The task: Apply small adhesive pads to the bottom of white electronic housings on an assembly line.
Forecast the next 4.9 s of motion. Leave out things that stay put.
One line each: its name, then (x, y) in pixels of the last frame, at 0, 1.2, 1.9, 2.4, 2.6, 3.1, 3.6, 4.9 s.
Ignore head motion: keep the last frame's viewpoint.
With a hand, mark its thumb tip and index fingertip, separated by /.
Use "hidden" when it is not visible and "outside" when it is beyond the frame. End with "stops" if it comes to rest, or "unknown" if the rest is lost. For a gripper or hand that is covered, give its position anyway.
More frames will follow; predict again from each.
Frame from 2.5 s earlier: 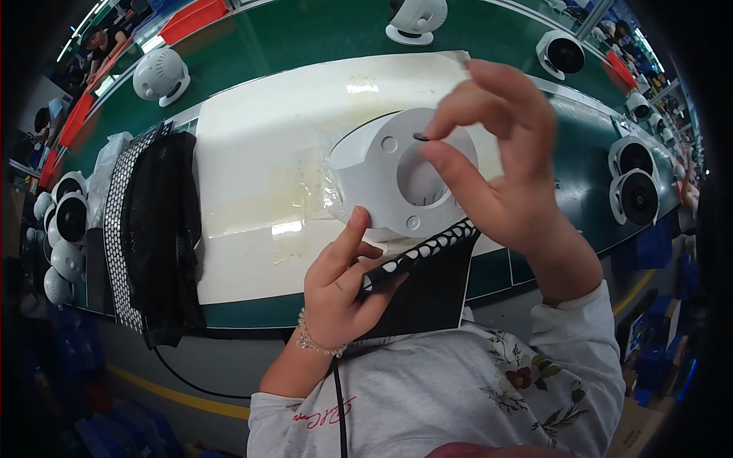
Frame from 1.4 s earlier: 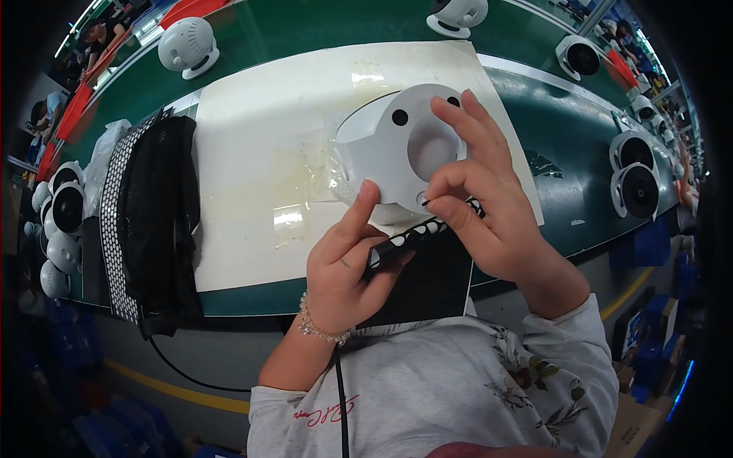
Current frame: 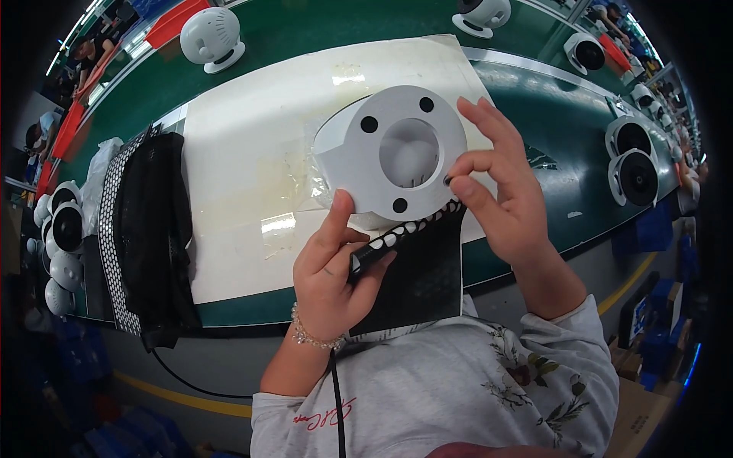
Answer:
black adhesive pad sheet: (415, 261) (422, 272) (409, 270) (420, 271) (413, 270) (404, 267) (395, 273) (426, 256)
white fan housing: (395, 155) outside (564, 30) stops
white fan housing: (482, 11) (482, 11) (524, 12) (401, 143) (392, 152) stops
left hand: (380, 254)/(367, 245) (374, 288)/(366, 274) (371, 285)/(357, 271) (379, 279)/(370, 269) (372, 280)/(364, 261) (364, 269)/(350, 261) (364, 268)/(352, 270) (388, 264)/(377, 249)
right hand: (459, 182)/(460, 172) (386, 27)/(389, 19) (507, 38)/(514, 31) (423, 100)/(406, 79) (452, 142)/(444, 112) (447, 245)/(464, 197) (445, 248)/(456, 241) (450, 105)/outside

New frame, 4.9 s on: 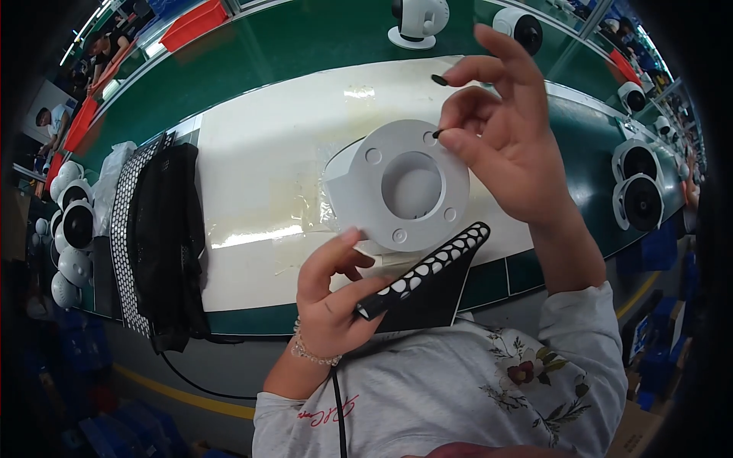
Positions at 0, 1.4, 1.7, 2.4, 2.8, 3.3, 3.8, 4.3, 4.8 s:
black adhesive pad sheet: (426, 282) (415, 291) (415, 292) (412, 296) (421, 287) (422, 284) (425, 287) (416, 290) (421, 292)
white fan housing: (399, 187) (373, 195) (371, 204) (378, 205) (393, 200) (398, 188) (433, 70) (439, 4) (477, 15)
white fan housing: (418, 19) (418, 19) (418, 19) (418, 19) (418, 19) (418, 19) (418, 19) (418, 19) (553, 35)
small black round pad: (440, 80) (379, 151) (379, 151) (379, 151) (379, 151) (379, 151) hidden hidden hidden
small black round pad: hidden (384, 125) (410, 232) (401, 234) (401, 234) (401, 234) hidden hidden hidden
left hand: (391, 287)/(380, 275) (382, 285)/(380, 265) (386, 273)/(374, 265) (383, 277)/(381, 259) (378, 285)/(382, 264) (383, 272)/(379, 264) (378, 299)/(377, 286) (368, 313)/(364, 295) (376, 317)/(379, 290)
right hand: (454, 146)/(478, 28) (438, 204)/(383, 160) (419, 234)/(425, 226) (417, 277)/(417, 246) (450, 236)/(454, 229) (461, 233)/(471, 210) (394, 49)/(393, 56) (438, 54)/(436, 49) (536, 57)/(544, 52)

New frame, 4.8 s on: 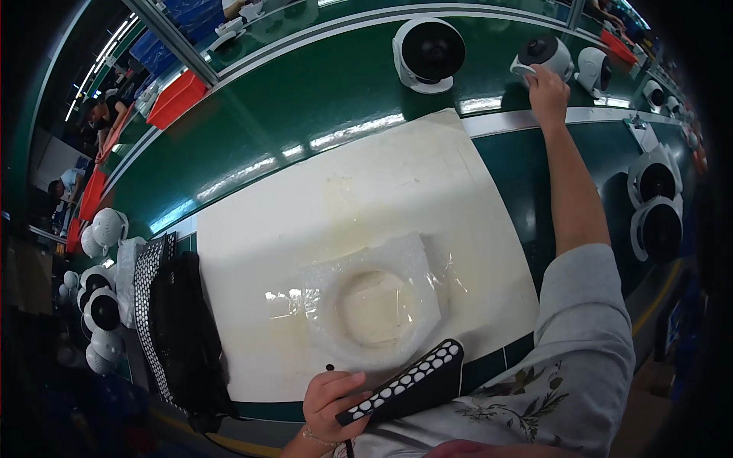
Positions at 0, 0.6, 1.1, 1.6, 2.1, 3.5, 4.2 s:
black adhesive pad sheet: (410, 387) (410, 392) (386, 393) (381, 403) (382, 413) (413, 381) (407, 388)
white fan housing: (543, 62) (351, 367) (362, 317) stops
left hand: (371, 408)/(368, 392) (377, 398)/(363, 394) (360, 396)/(346, 381) (365, 392)/(355, 391) (373, 398)/(362, 395) (372, 388)/(371, 381) (378, 379)/(370, 378)
right hand: (528, 75)/(535, 67) (399, 260)/(388, 258) (420, 384)/(426, 363) (406, 392)/(403, 394) (398, 402)/(382, 413) (409, 306)/(358, 265) (362, 346)/(309, 303)

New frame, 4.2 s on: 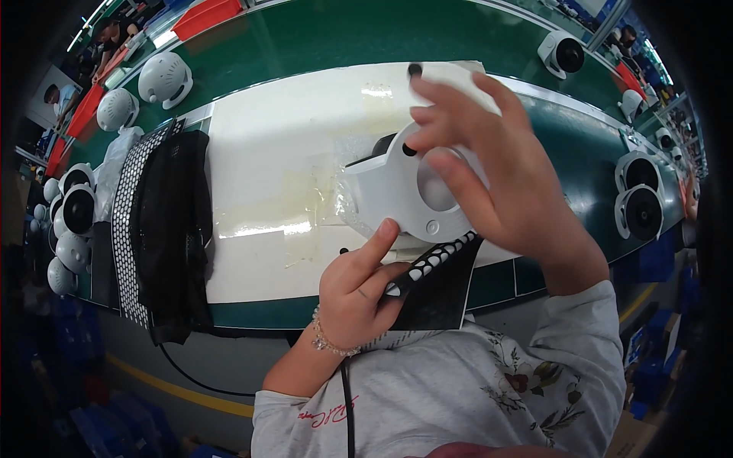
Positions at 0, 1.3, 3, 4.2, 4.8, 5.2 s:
black adhesive pad sheet: (435, 282) (427, 284) (421, 285) (393, 278) (419, 290) (413, 291)
white fan housing: (410, 183) (413, 173) (413, 146) (474, 33) stops
white fan housing: (164, 79) (164, 79) (164, 79) (318, 25) (417, 176) (418, 179)
left hand: (400, 275)/(399, 263) (403, 271)/(394, 260) (386, 288)/(373, 278) (361, 291)/(349, 279) (383, 301)/(373, 288) (383, 297)/(367, 273)
right hand: (442, 167)/(420, 92) (448, 248)/(445, 226) (431, 93)/(419, 79) (315, 44)/(318, 28) (468, 160)/(460, 129) (456, 281)/(473, 242)

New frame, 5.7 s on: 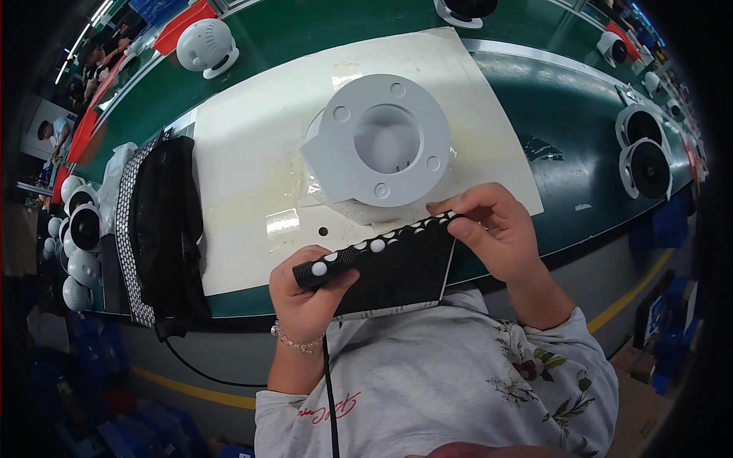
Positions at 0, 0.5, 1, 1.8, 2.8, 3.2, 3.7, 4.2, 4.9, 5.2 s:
black adhesive pad sheet: (389, 261) (391, 260) (411, 255) (415, 252) (409, 255) (405, 254) (400, 252) (404, 253) (414, 247) (413, 254)
white fan housing: (378, 144) (378, 144) (378, 144) (377, 150) (361, 148) (358, 147) (367, 142) (379, 145) (383, 148) (335, 92)
left hand: (353, 272)/(339, 265) (360, 272)/(344, 268) (373, 265)/(355, 259) (379, 255)/(359, 247) (378, 252)/(363, 239) (377, 248)/(362, 239) (374, 243)/(360, 236) (375, 246)/(360, 238) (374, 245)/(359, 240) (376, 267)/(364, 249)
right hand: (454, 231)/(455, 205) (438, 232)/(464, 202) (435, 112)/outside (416, 116)/(385, 26) (403, 204)/(406, 190) (409, 196)/(408, 188) (408, 234)/(409, 184) (436, 206)/(441, 196) (425, 125)/(416, 74) (341, 57)/(346, 45)

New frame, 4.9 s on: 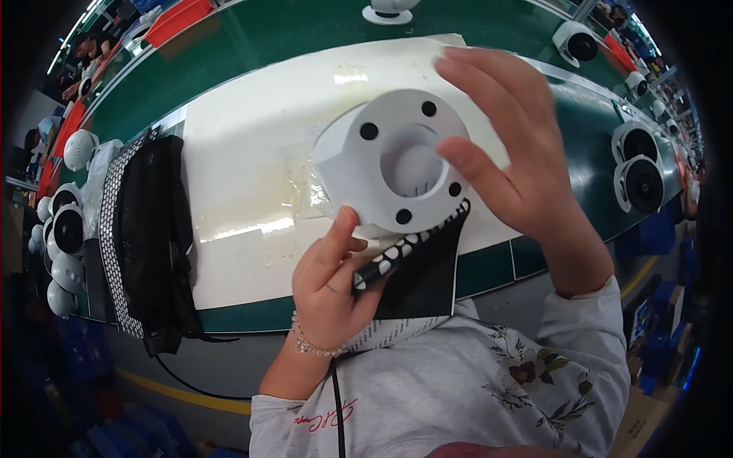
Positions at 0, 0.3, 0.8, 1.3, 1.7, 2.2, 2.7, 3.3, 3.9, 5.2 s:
black adhesive pad sheet: (419, 266) (419, 273) (419, 262) (418, 263) (411, 269) (401, 278) (398, 278) (397, 286) (420, 263) (416, 275)
white fan housing: (393, 163) (354, 103) (320, 2) outside stops
white fan housing: (391, 8) (391, 8) (391, 8) outside (383, 158) (390, 156) (390, 156) (390, 156) (389, 162) (382, 164)
left hand: (377, 262)/(364, 259) (378, 284)/(369, 268) (376, 293)/(373, 271) (380, 279)/(369, 265) (377, 278)/(364, 264) (373, 280)/(352, 251) (364, 278)/(349, 278) (372, 283)/(357, 281) (384, 266)/(374, 259) (382, 265)/(374, 257)
right hand: (449, 147)/(443, 90) (359, 63)/(361, 50) (336, 48)/(339, 36) (436, 10)/(440, 0) (406, 93)/(384, 58) (445, 267)/(466, 211) (465, 244)/(469, 215) (436, 262)/(447, 235) (427, 98)/(421, 5) (414, 182)/(387, 141)

